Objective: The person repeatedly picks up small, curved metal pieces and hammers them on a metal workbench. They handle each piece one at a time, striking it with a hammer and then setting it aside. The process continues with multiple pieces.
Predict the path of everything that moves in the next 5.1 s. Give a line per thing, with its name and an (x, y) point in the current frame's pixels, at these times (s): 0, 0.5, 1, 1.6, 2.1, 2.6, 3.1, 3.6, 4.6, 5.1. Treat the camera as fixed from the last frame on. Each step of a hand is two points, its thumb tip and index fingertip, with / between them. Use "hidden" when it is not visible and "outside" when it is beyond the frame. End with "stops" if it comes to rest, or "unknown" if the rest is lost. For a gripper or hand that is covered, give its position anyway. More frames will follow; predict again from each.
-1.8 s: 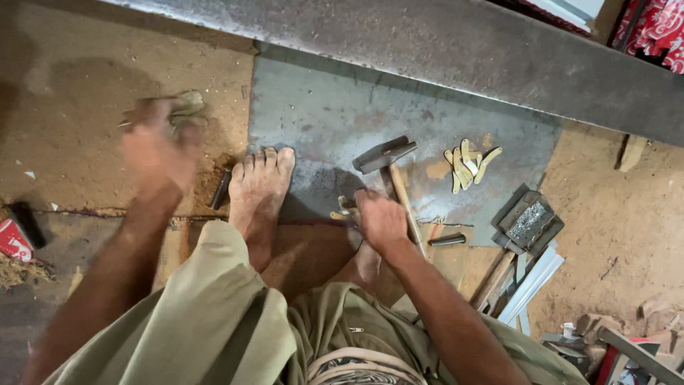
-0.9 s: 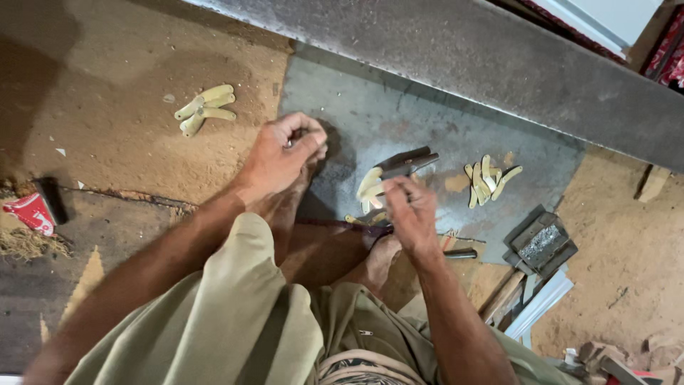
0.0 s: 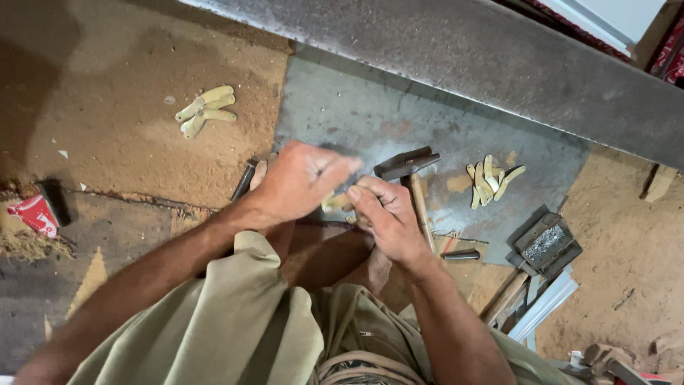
hammer with wooden handle: (417, 192) (417, 192) (428, 199) (474, 52) (415, 30) (437, 6) (384, 185) (386, 238) (380, 230) (380, 230)
curved brass piece: (338, 201) (332, 206) (371, 10) (371, 12) (364, 8) (375, 2) (369, 78) (350, 196) (310, 170) (248, 109)
left hand: (351, 164)/(340, 181) (345, 170)/(333, 182) (367, 32)/(363, 21) (368, 20)/(361, 13) (362, 13)/(359, 8) (355, 16)/(353, 16) (343, 103)/(344, 107) (337, 216)/(334, 196) (305, 185)/(288, 180) (244, 119)/(231, 133)
right hand: (354, 194)/(349, 211) (329, 221)/(349, 215) (409, 180)/(428, 168) (451, 99)/(457, 99) (429, 73)/(433, 81) (426, 59)/(441, 53) (387, 197)/(388, 206) (363, 205)/(373, 200) (346, 116)/(344, 120) (325, 88)/(331, 79)

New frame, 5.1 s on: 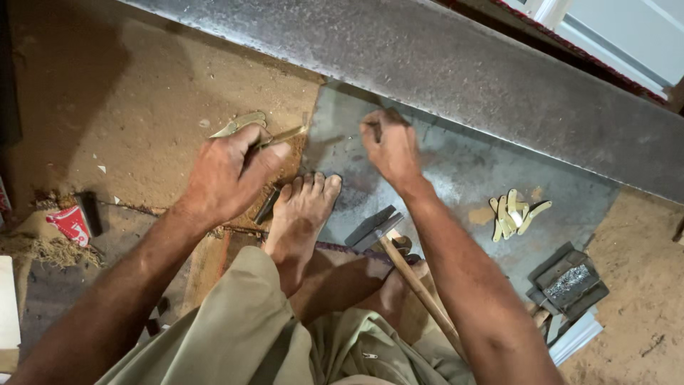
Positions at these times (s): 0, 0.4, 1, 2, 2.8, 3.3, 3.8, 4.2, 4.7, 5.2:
hammer with wooden handle: (398, 260) (398, 260) (398, 260) (398, 260) (398, 260) (405, 257) (549, 187) (408, 230) (394, 249) (403, 267)
curved brass piece: (280, 137) (289, 115) (356, 91) (326, 69) (345, 73) (344, 75) (344, 75) (329, 92) (349, 129) (327, 96)
left hand: (276, 147)/(262, 158) (274, 129)/(281, 145) (346, 80)/(369, 95) (325, 66)/(326, 67) (351, 67)/(346, 70) (350, 68)/(343, 72) (351, 69)/(341, 73) (339, 94)/(343, 91) (341, 131)/(353, 122) (332, 100)/(336, 91)
right hand: (354, 118)/(361, 109) (338, 129)/(348, 121) (589, 272)/(588, 260) (384, 75)/(389, 73) (441, 237)/(444, 243) (417, 277)/(431, 276) (452, 191)/(458, 186) (415, 253)/(415, 266) (392, 257)/(378, 246) (406, 117)/(399, 114)

